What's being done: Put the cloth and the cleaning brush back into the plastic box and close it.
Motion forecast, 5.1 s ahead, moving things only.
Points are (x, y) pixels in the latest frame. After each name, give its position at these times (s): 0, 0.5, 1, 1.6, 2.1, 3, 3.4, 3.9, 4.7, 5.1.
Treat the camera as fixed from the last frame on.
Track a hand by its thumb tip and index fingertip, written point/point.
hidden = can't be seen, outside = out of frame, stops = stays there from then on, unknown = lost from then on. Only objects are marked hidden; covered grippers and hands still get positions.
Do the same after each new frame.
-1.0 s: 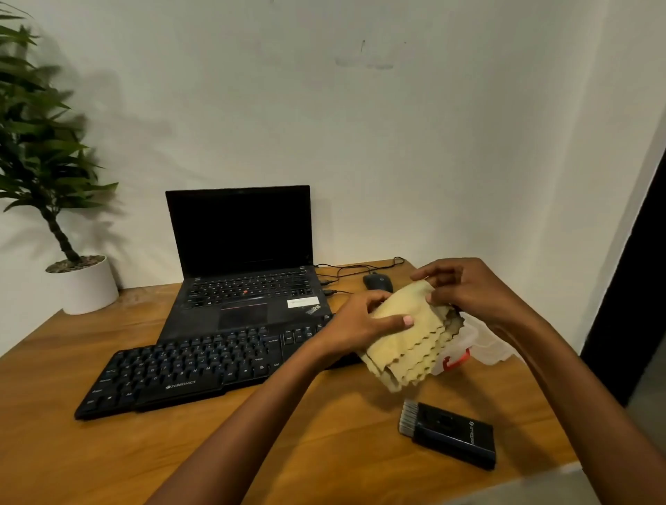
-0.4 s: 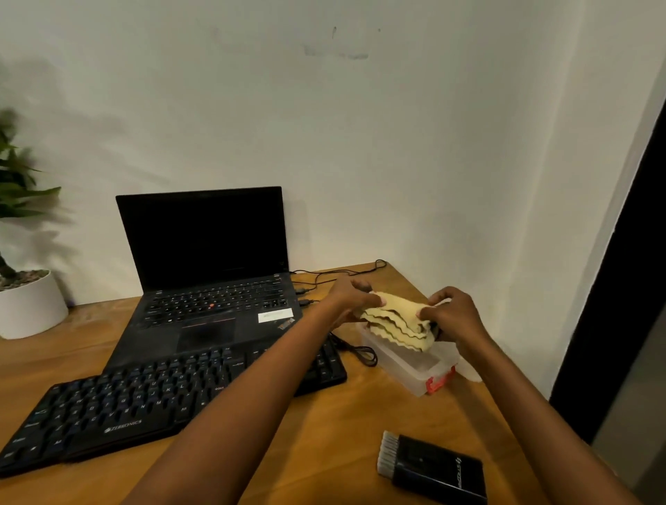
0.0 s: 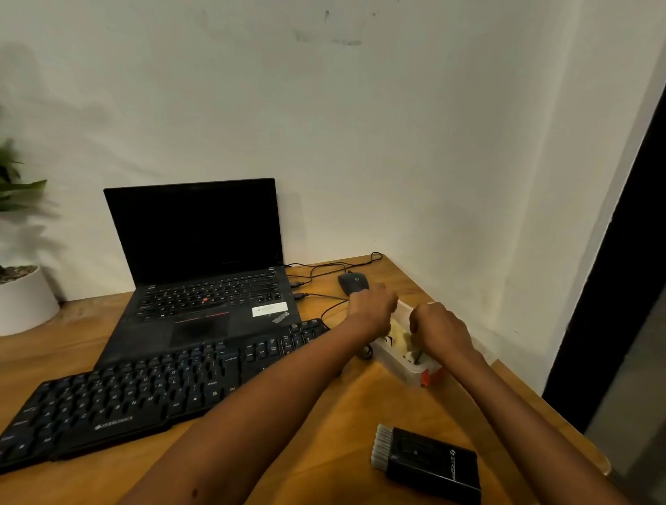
yellow cloth with zigzag edges: (401, 337) (387, 367) (387, 367) (387, 367) (387, 367) (387, 367) (387, 367) hidden hidden hidden
black cleaning brush: (428, 461) (427, 462) (395, 378) (388, 371) (401, 304) (395, 347) (395, 347) hidden hidden hidden
clear plastic box with red latches: (408, 355) (408, 355) (408, 355) (408, 355) (400, 356) (406, 347) (412, 361) (403, 360) (408, 372) (414, 368)
clear plastic lid: (480, 352) (480, 352) (480, 352) (480, 352) (480, 352) (463, 341) (454, 309) (403, 348) (407, 358) (413, 353)
left hand: (387, 323)/(392, 301) (363, 334)/(370, 332) (381, 360)/(383, 359) (395, 375)/(382, 346) (366, 327)/(363, 314) (399, 339)/(361, 313) (383, 346)/(366, 321) (364, 335)/(366, 310) (378, 340)/(375, 319) (428, 413)/(423, 354)
right hand: (411, 330)/(413, 319) (408, 470)/(404, 406) (373, 399)/(407, 361) (364, 388)/(401, 356) (388, 308)/(416, 283) (478, 338)/(500, 352) (472, 292)/(477, 292) (388, 372)/(388, 334) (409, 355)/(407, 329) (457, 367)/(458, 362)

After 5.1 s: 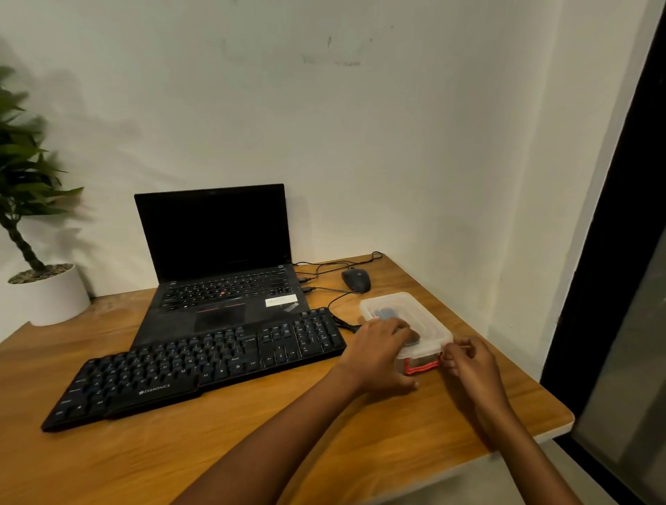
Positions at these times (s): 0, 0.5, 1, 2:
clear plastic box with red latches: (408, 334) (408, 336) (407, 330) (398, 308)
clear plastic lid: (407, 322) (407, 324) (405, 320) (392, 298)
left hand: (421, 377)/(417, 330) (420, 374)/(418, 331) (421, 347)/(417, 337) (418, 323)/(415, 319)
right hand: (446, 340)/(448, 337) (452, 344)/(452, 340) (412, 287)/(412, 296) (408, 304)/(403, 303)

